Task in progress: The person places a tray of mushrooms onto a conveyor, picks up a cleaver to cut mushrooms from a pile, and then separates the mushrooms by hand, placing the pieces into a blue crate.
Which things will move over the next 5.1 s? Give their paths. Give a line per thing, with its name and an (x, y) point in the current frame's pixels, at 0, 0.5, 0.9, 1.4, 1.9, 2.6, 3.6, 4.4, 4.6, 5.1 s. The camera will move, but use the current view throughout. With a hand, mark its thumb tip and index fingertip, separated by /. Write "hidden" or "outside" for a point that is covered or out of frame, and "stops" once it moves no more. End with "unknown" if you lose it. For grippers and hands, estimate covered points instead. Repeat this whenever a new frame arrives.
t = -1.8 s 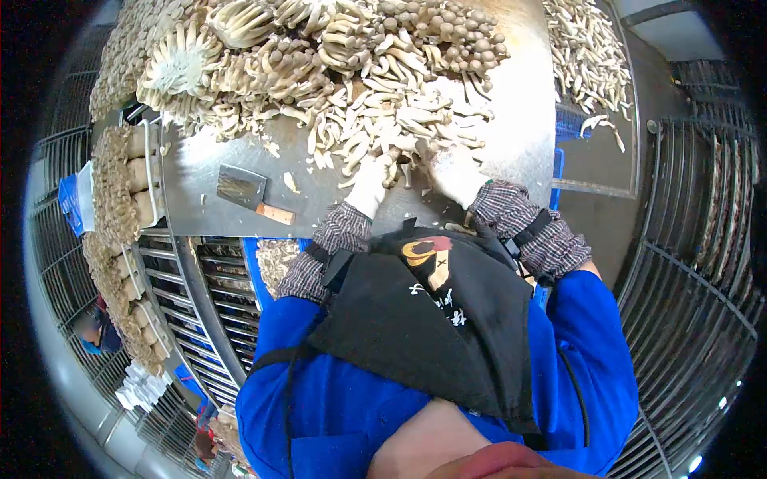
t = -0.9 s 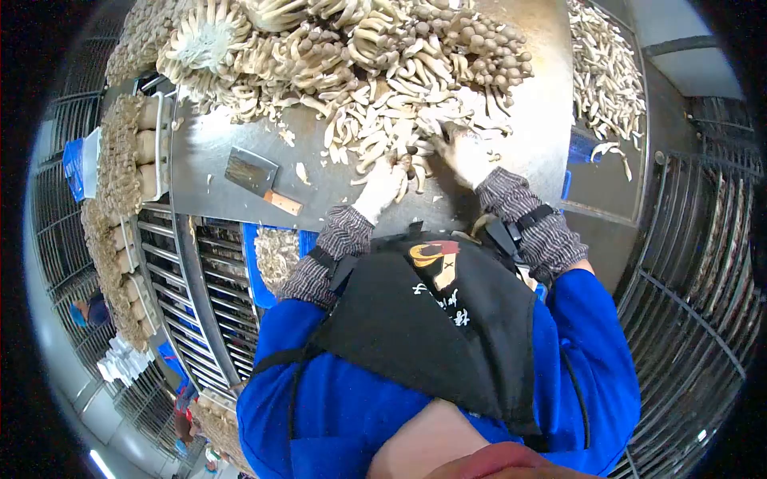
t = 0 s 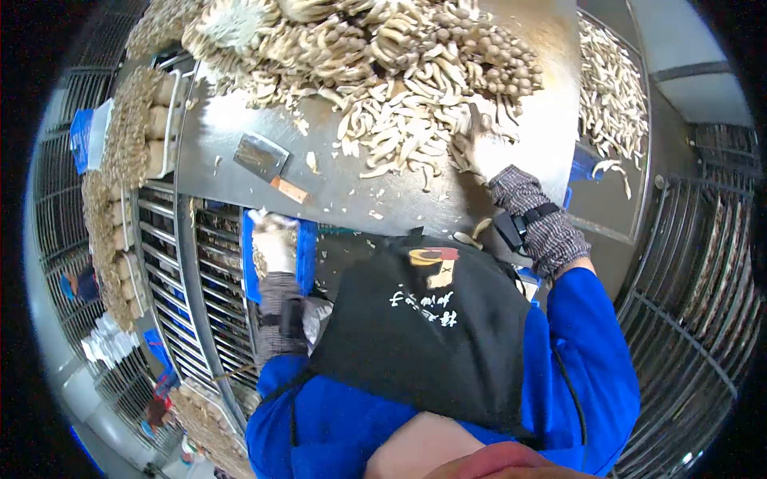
small brown-capped mushroom cluster: (397, 41) (397, 41) (397, 41) (402, 23) (419, 111) (432, 155) (440, 139) (442, 143) (435, 144) (434, 142)
left hand: (271, 212)/(270, 211) (395, 172)/(374, 142) (419, 130)/(411, 124) (408, 39)/(373, 15) (422, 125)/(406, 94) (431, 172)/(427, 158) (431, 216)/(459, 190) (458, 168)/(455, 150) (439, 157)/(441, 144) (442, 164)/(442, 143)
right hand: (459, 138)/(474, 110) (453, 126)/(459, 110) (438, 170)/(435, 146) (422, 56)/(434, 35) (431, 119)/(442, 87) (445, 169)/(452, 148) (456, 216)/(464, 191) (464, 155)/(478, 141) (455, 160)/(463, 144) (466, 157)/(466, 156)

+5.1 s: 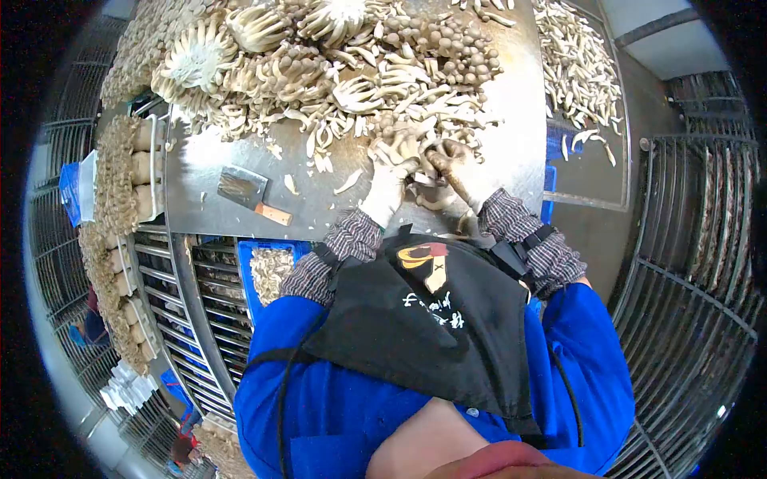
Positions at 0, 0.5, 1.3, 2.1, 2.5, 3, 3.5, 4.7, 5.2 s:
small brown-capped mushroom cluster: (399, 144) (401, 136) (391, 134) (388, 129) (383, 107) (405, 130) (385, 124) hidden hidden
left hand: (410, 164)/(408, 144) (414, 164)/(412, 152) (388, 181)/(379, 171) (375, 155)/(359, 128) (388, 114)/(372, 98) (402, 135)/(406, 125) (387, 128)/(395, 124) (371, 113)/(370, 110) (329, 141)/(307, 126)
right hand: (429, 152)/(431, 151) (441, 169)/(435, 162) (441, 219)/(430, 208) (503, 201)/(513, 183) (389, 119)/(394, 99) (440, 114)/(448, 105) (405, 157)/(411, 133) (437, 116)/(437, 110) (390, 133)/(383, 117)

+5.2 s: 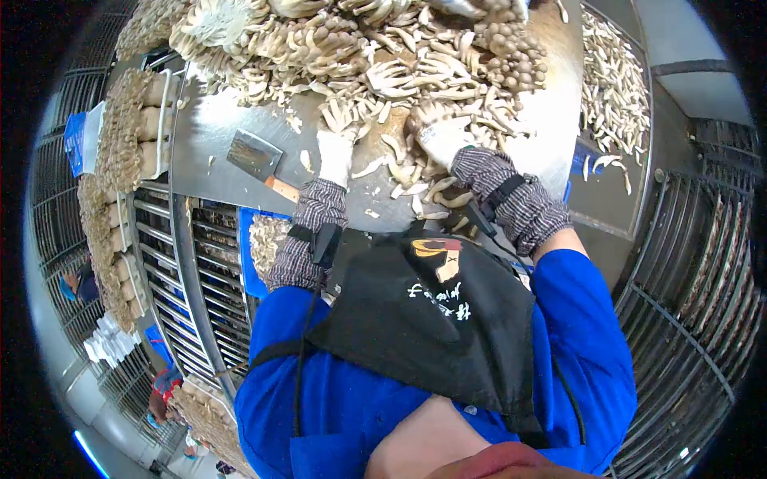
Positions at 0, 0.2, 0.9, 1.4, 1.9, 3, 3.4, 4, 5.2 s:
small white-stemmed mushroom clump: (391, 79) (391, 79) (391, 79) (391, 79) (391, 79) (396, 118) (407, 125) (406, 137) hidden
left hand: (357, 125)/(335, 105) (346, 135)/(319, 110) (337, 141)/(328, 132) (378, 142)/(370, 127) (397, 147)/(388, 129) (403, 130)/(408, 134) (422, 130)/(426, 126) (423, 152)/(424, 141) (402, 137)/(404, 117)
right hand: (421, 126)/(416, 107) (440, 114)/(439, 107) (412, 154)/(423, 139) (561, 236)/(564, 234) (506, 180)/(513, 168) (566, 237)/(565, 238) (478, 195)/(482, 173) (469, 152)/(483, 139) (563, 235)/(577, 231)

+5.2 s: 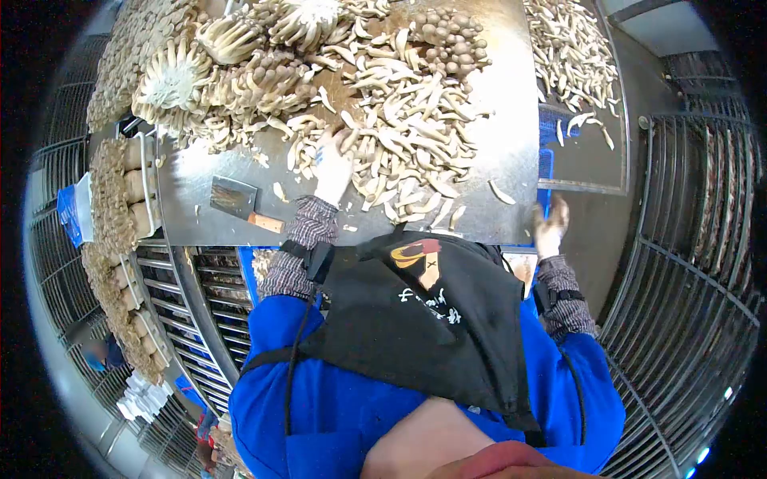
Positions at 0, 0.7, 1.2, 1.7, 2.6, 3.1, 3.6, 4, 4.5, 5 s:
large brown-capped mushroom cluster: (274, 84) (274, 84) (274, 84) (274, 84) (274, 84) (274, 84) (274, 84) (274, 84) (281, 81) (294, 87)
left hand: (354, 151)/(353, 131) (372, 136)/(370, 117) (362, 105)/(359, 110) (360, 123)/(363, 104) (389, 121)/(388, 111) (382, 128)/(384, 122) (375, 130)/(374, 108) (279, 103)/(240, 95) (264, 94)/(246, 67) (269, 119)/(268, 114)
right hand: (545, 207)/(559, 199) (380, 78)/(378, 63) (389, 91)/(395, 81) (364, 89)/(382, 75) (391, 103)/(392, 93) (395, 132)/(396, 130) (432, 85)/(442, 78) (414, 82)/(422, 82) (518, 144)/(523, 139) (531, 178)/(542, 173)

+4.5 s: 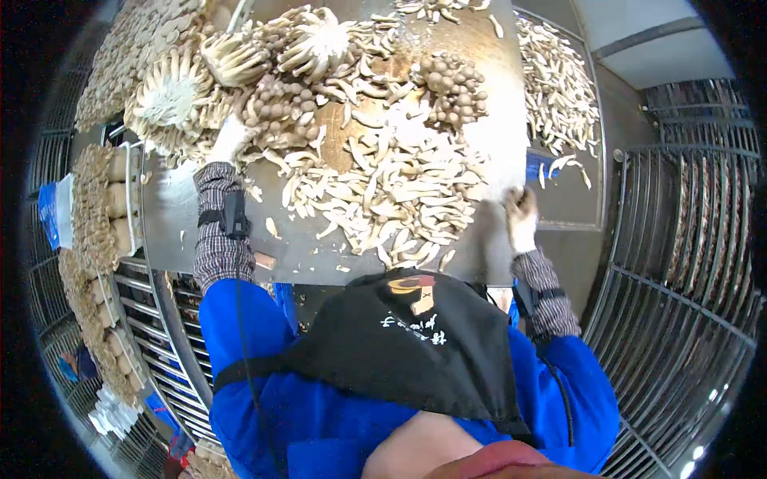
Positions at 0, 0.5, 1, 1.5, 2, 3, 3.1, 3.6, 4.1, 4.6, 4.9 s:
large brown-capped mushroom cluster: (282, 113) (297, 122) (292, 127) (292, 127) (292, 127) (292, 127) (292, 127) (286, 120) (334, 121) (334, 133) (343, 123)
left hand: (266, 126)/(249, 93) (274, 157)/(273, 151) (388, 196)/(377, 171) (365, 215)/(346, 179) (281, 157)/(269, 153) (291, 226)/(298, 216) (266, 250)/(269, 239) (224, 281)/(210, 282) (232, 269)/(219, 266) (294, 227)/(284, 214) (220, 302)/(207, 303)
right hand: (510, 196)/(515, 190) (518, 224)/(527, 219) (414, 175)/(408, 179) (419, 164)/(437, 138) (373, 180)/(377, 157) (345, 203)/(352, 189) (343, 199)/(355, 190) (272, 133)/(276, 95) (341, 134)/(336, 118) (351, 146)/(345, 135) (362, 152)/(351, 137)

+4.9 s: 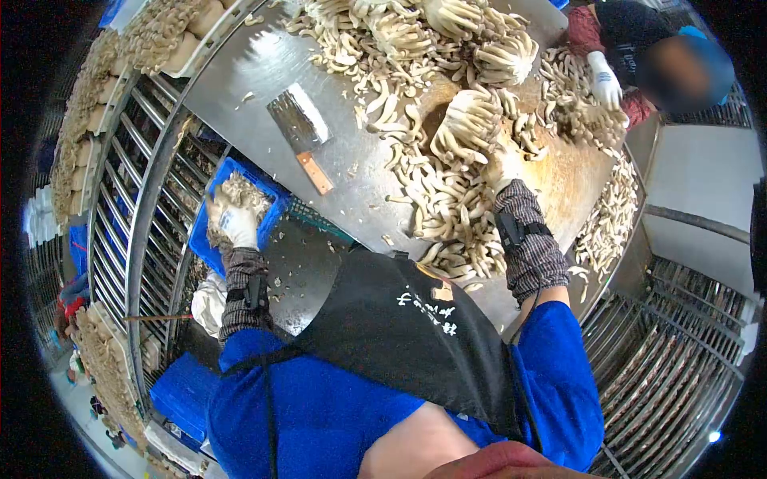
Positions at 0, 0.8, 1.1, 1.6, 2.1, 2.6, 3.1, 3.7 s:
large brown-capped mushroom cluster: (467, 126) (465, 125) (433, 120) (429, 128) (430, 127) (479, 160) (484, 168) (484, 161)
left hand: (248, 187)/(234, 179) (249, 189)/(215, 182) (398, 165)/(374, 110) (431, 144)/(422, 101) (417, 129)/(417, 101) (490, 177)/(493, 161) (490, 168)/(497, 161) (492, 160)/(500, 162)
right hand: (476, 160)/(476, 143) (481, 164)/(484, 160) (451, 143)/(455, 128) (444, 150)/(453, 121) (468, 165)/(482, 143) (506, 185)/(521, 174) (523, 201)/(522, 189) (514, 203)/(519, 192)

